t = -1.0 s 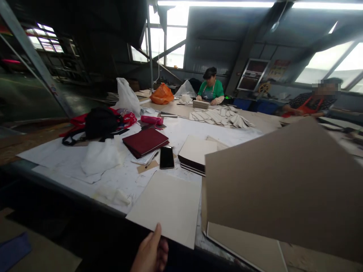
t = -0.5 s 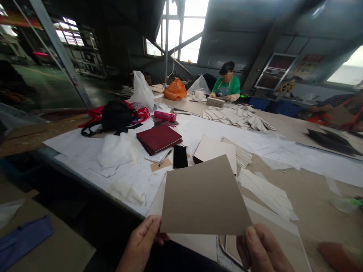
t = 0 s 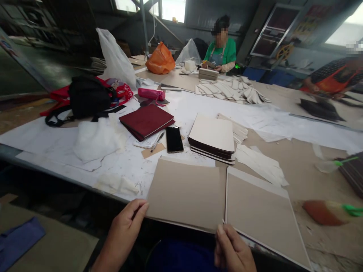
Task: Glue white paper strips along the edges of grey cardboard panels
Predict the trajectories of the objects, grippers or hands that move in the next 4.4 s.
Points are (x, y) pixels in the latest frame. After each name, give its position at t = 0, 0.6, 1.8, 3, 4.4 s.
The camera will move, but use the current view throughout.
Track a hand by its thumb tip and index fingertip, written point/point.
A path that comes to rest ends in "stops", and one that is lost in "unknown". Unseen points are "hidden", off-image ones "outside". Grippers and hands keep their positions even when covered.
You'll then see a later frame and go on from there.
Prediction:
left hand: (148, 206)/(149, 208) (147, 205)/(146, 212) (147, 202)/(141, 214) (151, 206)/(143, 208) (153, 208)/(145, 211)

